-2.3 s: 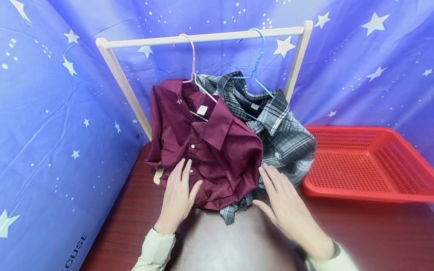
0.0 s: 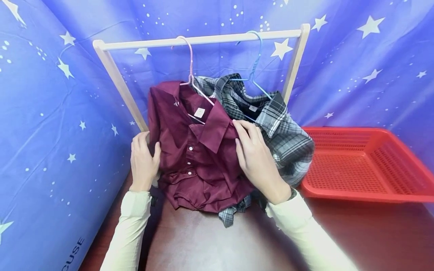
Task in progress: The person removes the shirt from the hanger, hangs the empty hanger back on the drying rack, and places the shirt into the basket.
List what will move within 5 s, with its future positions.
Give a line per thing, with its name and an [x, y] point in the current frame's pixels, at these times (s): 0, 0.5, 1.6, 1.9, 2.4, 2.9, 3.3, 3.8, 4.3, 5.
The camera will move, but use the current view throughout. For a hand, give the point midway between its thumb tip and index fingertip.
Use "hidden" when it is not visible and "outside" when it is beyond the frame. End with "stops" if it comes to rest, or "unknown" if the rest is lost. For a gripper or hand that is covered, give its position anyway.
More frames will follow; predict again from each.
maroon button-up shirt: [201, 150] [201, 150] [200, 150] [199, 150] [199, 150] [198, 149] [199, 147] [198, 147] [204, 151] [205, 160]
pink wire hanger: [191, 90] [191, 90] [189, 91] [188, 92] [186, 92] [187, 88] [189, 86] [186, 84] [196, 90] [200, 108]
left hand: [157, 137] [147, 133] [151, 134] stops
right hand: [240, 130] [238, 129] [230, 127] [229, 127] [229, 126] [233, 122] [237, 120] [237, 119] [246, 127] [250, 141]

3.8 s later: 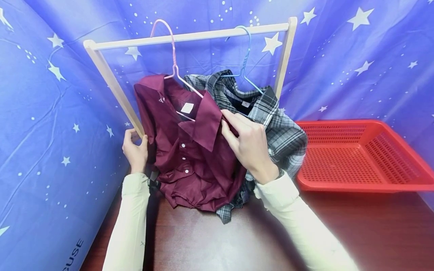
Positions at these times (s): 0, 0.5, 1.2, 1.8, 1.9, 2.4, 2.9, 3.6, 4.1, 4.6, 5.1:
maroon button-up shirt: [193, 145] [198, 149] [200, 158] [201, 166] [202, 168] [202, 170] [204, 173] [205, 175] stops
pink wire hanger: [177, 82] [187, 88] [193, 106] [196, 121] [197, 123] [201, 132] [205, 140] [208, 145] [207, 147] stops
left hand: [146, 133] [146, 133] [146, 133] [146, 133] [146, 133] [146, 133] [146, 133] [143, 138] [158, 137] [186, 145] [195, 149]
right hand: [229, 116] [238, 123] [243, 137] [247, 148] [248, 150] [252, 158] [256, 166] [260, 168] [260, 170] stops

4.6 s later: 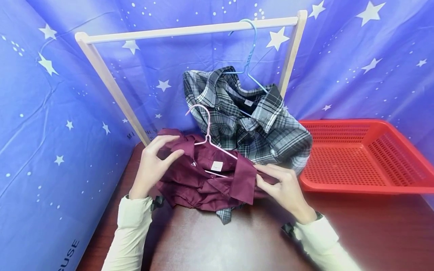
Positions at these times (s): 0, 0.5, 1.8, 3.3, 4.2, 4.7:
pink wire hanger: [207, 148] [206, 150] [205, 156] [204, 160] [200, 162] [197, 163]
left hand: [185, 145] [195, 148] [196, 151] [209, 150] [204, 153] [201, 154]
right hand: [261, 172] [261, 174] [244, 167] [242, 171] [240, 172] [248, 174]

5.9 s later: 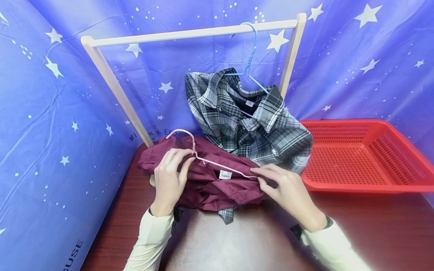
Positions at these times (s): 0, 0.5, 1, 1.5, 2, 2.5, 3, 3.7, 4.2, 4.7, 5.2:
pink wire hanger: [194, 163] [194, 164] [191, 164] [185, 160] [181, 159] [178, 158] stops
left hand: [198, 154] [198, 155] [194, 154] [188, 151] [183, 149] [181, 148] [178, 148] [177, 149] [178, 149] [180, 149] [177, 149]

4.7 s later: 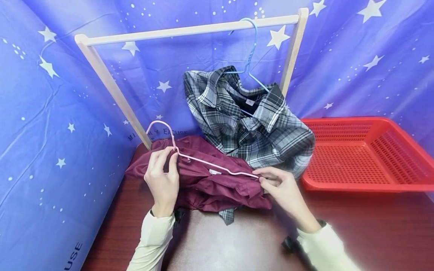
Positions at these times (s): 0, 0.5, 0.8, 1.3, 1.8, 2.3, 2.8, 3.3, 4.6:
pink wire hanger: [177, 160] [174, 159] [172, 157] [174, 158] [176, 160] [182, 160] [183, 161] [183, 161] [198, 154]
left hand: [179, 150] [176, 149] [169, 148] [171, 148] [176, 149] [184, 150] [185, 150] [185, 151] [183, 154]
right hand: [263, 176] [263, 177] [256, 181] [258, 177] [267, 166] [255, 155] [245, 166] [250, 164] [267, 165]

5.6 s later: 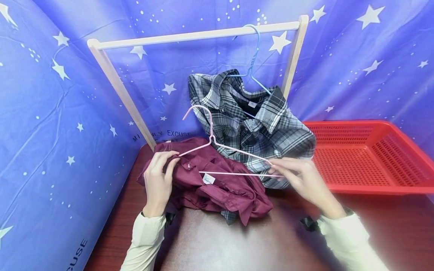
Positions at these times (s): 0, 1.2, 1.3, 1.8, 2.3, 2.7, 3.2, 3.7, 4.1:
pink wire hanger: [213, 152] [228, 152] [228, 151] [232, 150] [234, 149] [234, 148] [234, 150] [236, 150] [236, 147]
left hand: [183, 156] [172, 155] [171, 155] [168, 156] [171, 159] [166, 153] [147, 134] [141, 125] [145, 123]
right hand: [278, 166] [292, 169] [293, 168] [296, 167] stops

